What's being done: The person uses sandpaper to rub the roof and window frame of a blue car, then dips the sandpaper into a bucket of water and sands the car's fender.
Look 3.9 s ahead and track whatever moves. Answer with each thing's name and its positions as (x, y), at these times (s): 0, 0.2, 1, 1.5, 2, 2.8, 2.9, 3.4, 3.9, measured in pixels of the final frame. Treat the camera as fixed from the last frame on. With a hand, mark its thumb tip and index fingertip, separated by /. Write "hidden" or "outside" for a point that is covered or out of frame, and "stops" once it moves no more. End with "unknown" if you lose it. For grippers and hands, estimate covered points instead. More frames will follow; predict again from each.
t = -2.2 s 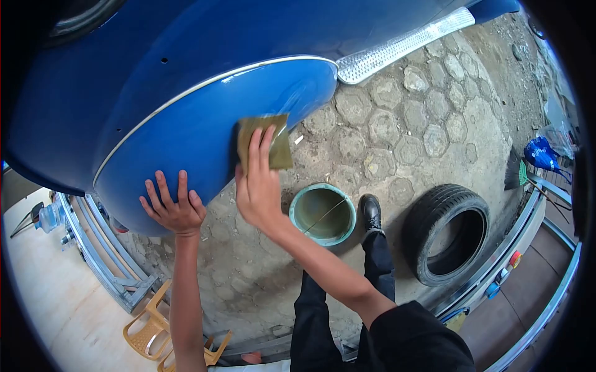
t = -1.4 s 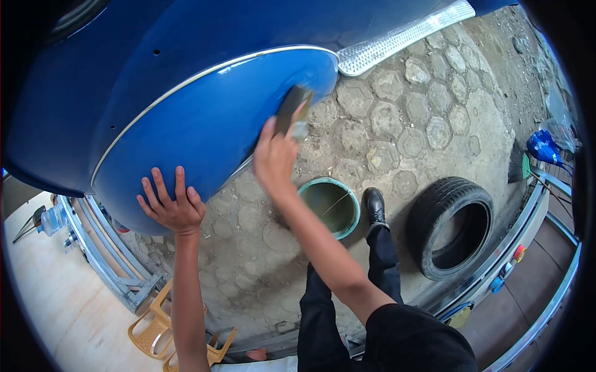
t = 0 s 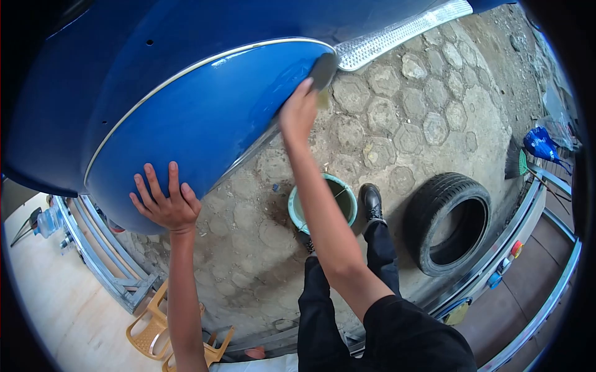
olive and gray sandpaper sheet: (321, 76) (291, 115) (290, 81) (252, 114) (259, 126) (266, 82) (240, 111) (281, 102) (259, 125)
right hand: (300, 87)/(287, 94) (286, 108)/(293, 97) (269, 106)/(294, 80) (244, 153)/(251, 111) (245, 152)/(260, 117) (240, 122)/(258, 81) (236, 142)/(241, 97) (254, 135)/(258, 101) (241, 134)/(269, 109)

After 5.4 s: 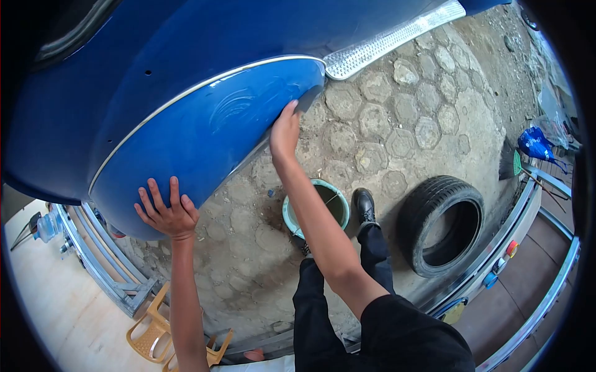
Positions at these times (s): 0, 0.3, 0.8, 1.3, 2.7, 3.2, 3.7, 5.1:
olive and gray sandpaper sheet: (307, 100) (313, 98) (312, 85) (273, 90) (252, 85) (252, 85) (250, 86) (186, 115)
right hand: (287, 104)/(291, 104) (299, 98)/(300, 97) (303, 92)/(308, 89) (271, 109)/(285, 80) (240, 113)/(241, 78) (239, 101)/(242, 74) (252, 104)/(237, 75) (201, 141)/(175, 108)

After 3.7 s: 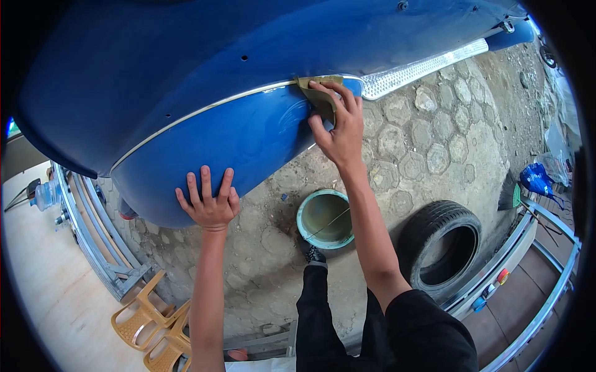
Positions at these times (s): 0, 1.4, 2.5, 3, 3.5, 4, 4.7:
olive and gray sandpaper sheet: (320, 97) (260, 109) (318, 98) (246, 116) (299, 103) (285, 119) (281, 185)
left hand: (229, 189)/(228, 166) (229, 189)/(228, 167) (229, 189)/(229, 166) (228, 190)/(226, 168) (234, 188)/(227, 164) (265, 127)/(255, 120) (243, 184)/(259, 174)
right hand: (317, 113)/(313, 84) (267, 137)/(253, 99) (326, 120)/(315, 84) (257, 146)/(230, 109) (291, 134)/(291, 96) (291, 161)/(299, 135) (310, 173)/(292, 156)

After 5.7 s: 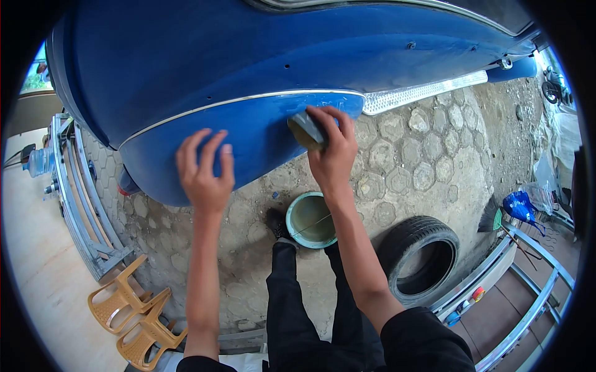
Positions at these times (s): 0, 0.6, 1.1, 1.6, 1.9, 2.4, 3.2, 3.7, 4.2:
olive and gray sandpaper sheet: (308, 130) (282, 115) (275, 116) (277, 116) (267, 120) (254, 118) (270, 117) (334, 110) (332, 112)
left hand: (226, 146)/(220, 129) (209, 157)/(199, 131) (210, 158)/(198, 132) (210, 158)/(198, 132) (210, 158)/(199, 133) (211, 159)/(199, 133) (210, 159)/(199, 133) (211, 158)/(198, 132) (224, 150)/(201, 130)
right hand: (306, 135)/(308, 109) (277, 129)/(272, 102) (276, 130)/(272, 104) (277, 124)/(274, 100) (267, 129)/(259, 104) (249, 124)/(242, 107) (261, 122)/(255, 106) (319, 119)/(316, 97) (336, 124)/(334, 100)

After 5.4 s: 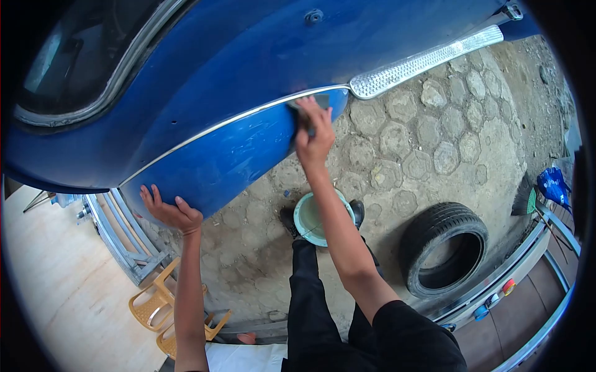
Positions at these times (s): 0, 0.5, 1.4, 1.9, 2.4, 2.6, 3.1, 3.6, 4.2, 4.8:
olive and gray sandpaper sheet: (308, 111) (275, 128) (190, 160) (194, 160) (208, 158) (165, 171) (229, 142) (282, 117) (282, 117) (302, 109)
right hand: (300, 128)/(291, 104) (268, 144)/(254, 118) (198, 168)/(181, 153) (196, 165)/(174, 154) (200, 169)/(186, 154) (173, 175)/(159, 164) (238, 148)/(218, 132) (275, 139)/(260, 114) (288, 130)/(276, 108) (295, 124)/(288, 102)

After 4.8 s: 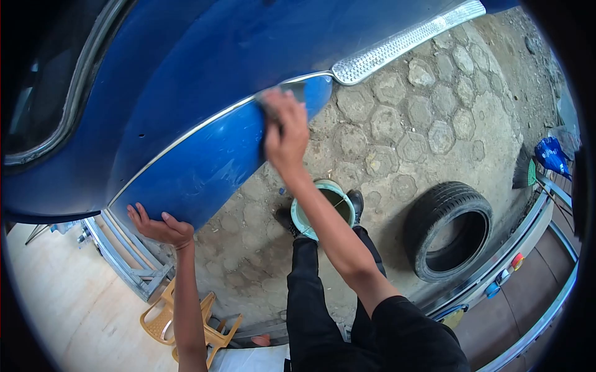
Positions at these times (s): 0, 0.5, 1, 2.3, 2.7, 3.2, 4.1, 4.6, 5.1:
olive and gray sandpaper sheet: (280, 101) (254, 116) (226, 134) (235, 170) (248, 145) (295, 109) (326, 95) (298, 116) (274, 113)
right hand: (274, 118)/(264, 96) (262, 133)/(240, 112) (221, 155)/(203, 132) (228, 185)/(219, 159) (236, 147)/(251, 119) (283, 111)/(295, 91) (319, 99)/(322, 91) (296, 111)/(301, 95) (247, 133)/(257, 102)

